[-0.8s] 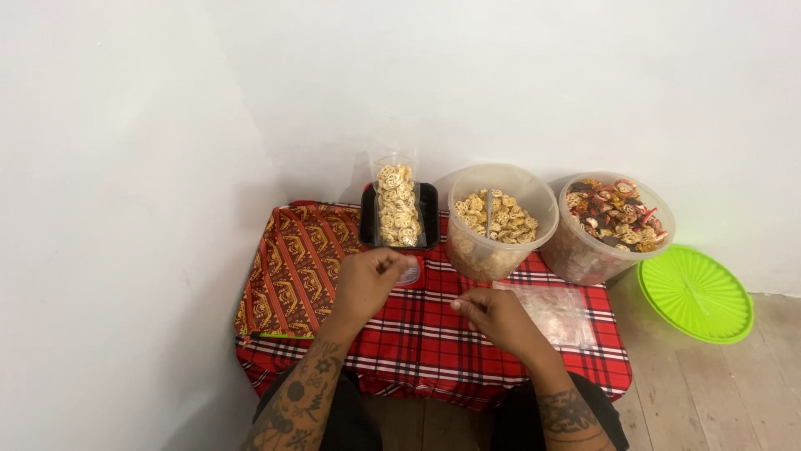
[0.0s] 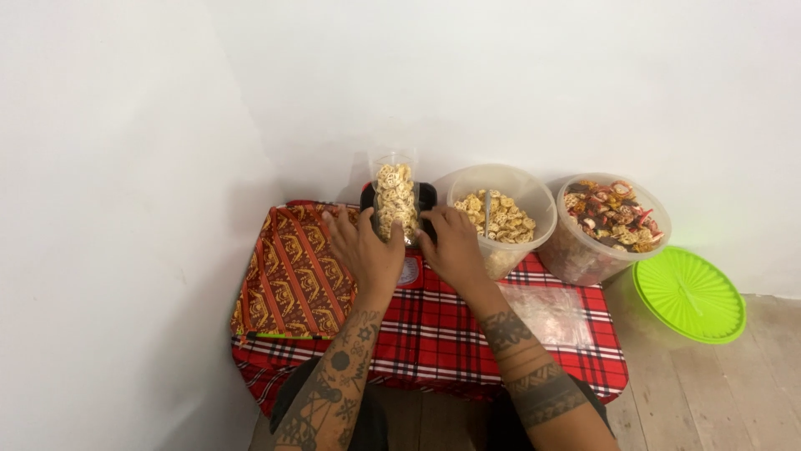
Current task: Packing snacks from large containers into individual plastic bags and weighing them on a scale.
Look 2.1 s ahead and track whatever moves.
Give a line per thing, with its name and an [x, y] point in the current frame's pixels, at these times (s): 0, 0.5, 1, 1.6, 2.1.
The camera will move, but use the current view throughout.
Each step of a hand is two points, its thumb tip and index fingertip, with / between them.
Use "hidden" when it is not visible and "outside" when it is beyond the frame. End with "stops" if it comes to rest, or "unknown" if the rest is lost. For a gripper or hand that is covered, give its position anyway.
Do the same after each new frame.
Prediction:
clear plastic bag of pale crackers: [396, 200] [396, 193] [403, 182] [425, 193] [408, 200]
left hand: [396, 223]/[370, 210] [397, 208]/[375, 212] [394, 198]/[377, 202] [424, 219]/[387, 199] [427, 226]/[384, 214]
right hand: [416, 231]/[420, 215] [411, 224]/[421, 224] [406, 228]/[420, 217] [420, 236]/[426, 212] [413, 248]/[420, 215]

